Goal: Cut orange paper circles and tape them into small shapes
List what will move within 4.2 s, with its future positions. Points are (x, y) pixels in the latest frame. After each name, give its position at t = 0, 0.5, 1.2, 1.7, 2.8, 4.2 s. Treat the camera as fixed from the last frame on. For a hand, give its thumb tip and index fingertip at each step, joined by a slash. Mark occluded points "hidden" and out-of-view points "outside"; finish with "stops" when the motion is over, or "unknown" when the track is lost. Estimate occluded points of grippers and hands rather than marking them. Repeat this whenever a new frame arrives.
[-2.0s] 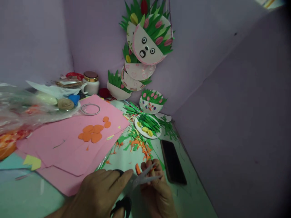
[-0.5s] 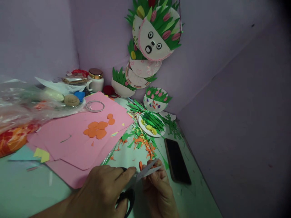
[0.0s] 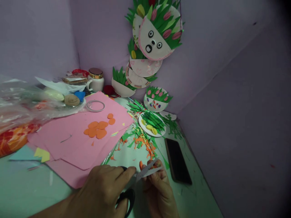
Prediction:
black-handled scissors: (135, 181) (134, 180) (135, 180) (136, 179) (134, 176) (132, 176)
folded orange paper piece: (153, 168) (152, 167) (154, 167) (153, 167) (153, 165) (156, 161)
left hand: (120, 191)/(137, 172) (120, 188)/(137, 173) (120, 193)/(138, 172) (121, 190)/(138, 172) (121, 189)/(139, 176) (119, 187)/(133, 182)
right hand: (152, 172)/(156, 165) (152, 171)/(156, 166) (152, 172)/(156, 164) (152, 171)/(156, 165) (151, 167)/(155, 163) (152, 165)/(157, 153)

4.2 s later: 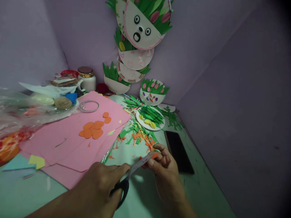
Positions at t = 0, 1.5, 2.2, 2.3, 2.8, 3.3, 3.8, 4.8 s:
black-handled scissors: (130, 173) (131, 174) (129, 168) (128, 167) (123, 160) (125, 159) (128, 172) (126, 173)
folded orange paper piece: (153, 156) (152, 156) (151, 156) (150, 158) (131, 175) (135, 170) (145, 162) (146, 164)
left hand: (117, 186)/(131, 179) (121, 187)/(127, 190) (121, 180)/(129, 180) unknown
right hand: (149, 160)/(154, 147) (149, 160)/(154, 146) (148, 157)/(156, 144) (146, 159)/(155, 143) (124, 181)/(135, 152) (135, 169)/(145, 149) (141, 167)/(151, 146) (141, 170)/(149, 148)

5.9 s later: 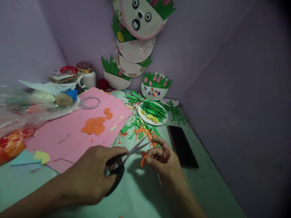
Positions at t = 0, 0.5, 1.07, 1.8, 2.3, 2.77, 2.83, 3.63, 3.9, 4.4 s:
folded orange paper piece: (145, 159) (147, 153) (148, 154) (139, 163) (136, 165) (133, 163) (132, 163) (131, 167) (134, 164) (144, 166)
right hand: (146, 158)/(153, 141) (152, 150)/(157, 141) (151, 154)/(156, 142) (142, 167)/(148, 149) (136, 171)/(144, 155) (131, 168)/(139, 156) (131, 169)/(138, 156) (129, 168)/(134, 158) (131, 163)/(136, 155) unknown

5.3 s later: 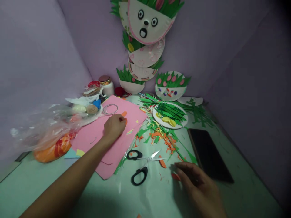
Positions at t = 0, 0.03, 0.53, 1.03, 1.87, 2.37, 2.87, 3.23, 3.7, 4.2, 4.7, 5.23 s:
thin white tape roll: (110, 109) (110, 109) (110, 109) (110, 109) (110, 109) (111, 110) (139, 119) (154, 135) (135, 146) (137, 146) (132, 140) (128, 134)
orange paper circle: (126, 121) (126, 122) (169, 175) (177, 196) (176, 204) stops
left hand: (127, 121)/(126, 122) (128, 123)/(127, 124) (164, 175)/(165, 182) (149, 170)/(156, 164) (153, 150)/(154, 148) (112, 112)/(112, 107) (135, 128)/(135, 128) (154, 146)/(156, 146) (138, 163)/(141, 171) unknown
right hand: (178, 168)/(177, 165) (178, 168)/(178, 164) (171, 176)/(173, 171) (183, 196)/(178, 195) (180, 173)/(176, 168) unknown

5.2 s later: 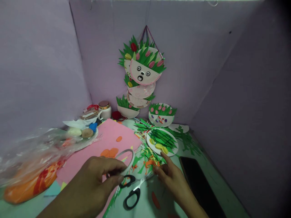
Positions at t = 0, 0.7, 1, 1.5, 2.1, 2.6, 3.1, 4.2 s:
thin white tape roll: (124, 162) (141, 166) (145, 173) (145, 176) (146, 168) (144, 166) (150, 170) (148, 169)
left hand: (125, 173)/(128, 180) (140, 178)/(138, 173) (145, 184)/(146, 178) (149, 188)/(155, 176) (142, 187)/(150, 190) (145, 180)/(146, 179) (144, 186)/(146, 197) (144, 184)/(148, 193)
right hand: (156, 165)/(157, 152) (168, 170)/(165, 164) (153, 179)/(153, 166) (145, 180)/(148, 163) (150, 176)/(156, 168) (144, 183)/(148, 182) (152, 176)/(159, 174) (156, 173)/(160, 167)

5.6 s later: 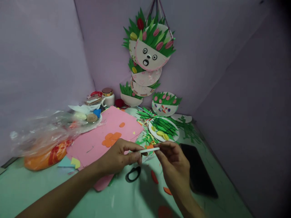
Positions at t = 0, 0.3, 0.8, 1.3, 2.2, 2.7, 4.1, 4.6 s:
thin white tape roll: (149, 151) (149, 150) (148, 149) (145, 153) (143, 152) (143, 155) (140, 150) (144, 139)
left hand: (143, 155)/(146, 162) (142, 154)/(144, 161) (141, 152)/(144, 157) (142, 156)/(144, 161) (140, 155)/(144, 158) (143, 164)/(150, 168) (136, 147)/(141, 146) (143, 150)/(144, 153)
right hand: (157, 150)/(160, 146) (157, 149)/(161, 144) (155, 150)/(161, 148) (150, 156)/(150, 149) (149, 153)/(150, 147) (146, 157)/(148, 156) (145, 158)/(142, 154) (144, 160)/(141, 154)

